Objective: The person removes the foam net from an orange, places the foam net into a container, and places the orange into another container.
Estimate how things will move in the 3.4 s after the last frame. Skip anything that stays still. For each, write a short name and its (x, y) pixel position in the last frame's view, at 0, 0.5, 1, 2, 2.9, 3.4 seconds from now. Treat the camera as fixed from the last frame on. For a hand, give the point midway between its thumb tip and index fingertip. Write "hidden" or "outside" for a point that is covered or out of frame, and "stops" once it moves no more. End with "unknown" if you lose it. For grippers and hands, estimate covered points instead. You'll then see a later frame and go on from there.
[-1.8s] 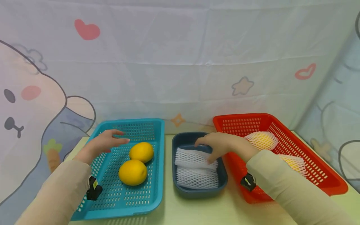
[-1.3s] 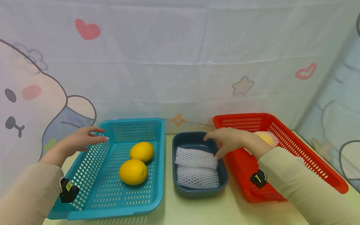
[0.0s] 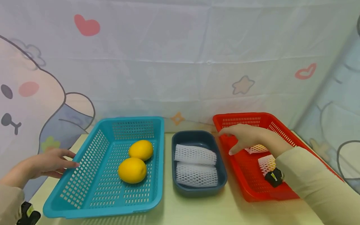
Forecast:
left hand: (83, 159) (83, 167) stops
right hand: (220, 143) (225, 145) (230, 147) (243, 150) (258, 152) (261, 155)

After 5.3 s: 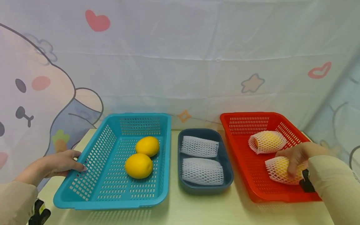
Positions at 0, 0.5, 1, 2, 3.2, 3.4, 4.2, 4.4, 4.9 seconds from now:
yellow-orange citrus fruit: (289, 170) (288, 169) (291, 164) (291, 155) (279, 147) (276, 147) (265, 145) (262, 145) (253, 144)
white foam net sleeve: (286, 170) (287, 169) (290, 165) (292, 156) (280, 148) (278, 149) (267, 147) (264, 146) (256, 145)
right hand: (275, 166) (276, 165) (277, 158) (277, 153) (266, 145) (263, 145) (255, 146) (252, 146) (244, 146)

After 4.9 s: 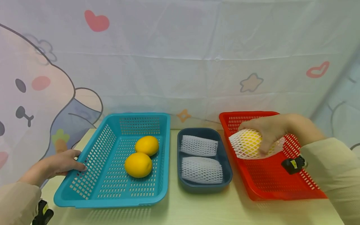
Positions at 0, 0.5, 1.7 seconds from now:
yellow-orange citrus fruit: (252, 142) (242, 141) hidden
white foam net sleeve: (255, 144) (244, 142) hidden
right hand: (243, 145) (234, 143) unknown

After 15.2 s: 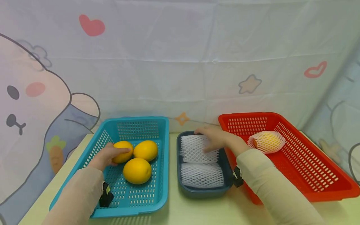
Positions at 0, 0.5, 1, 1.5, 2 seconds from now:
yellow-orange citrus fruit: (121, 152) (119, 154) (117, 155) stops
left hand: (124, 146) (121, 145) (121, 143) (119, 142) (117, 136)
right hand: (196, 140) (197, 139) (199, 138) (199, 136) (202, 134)

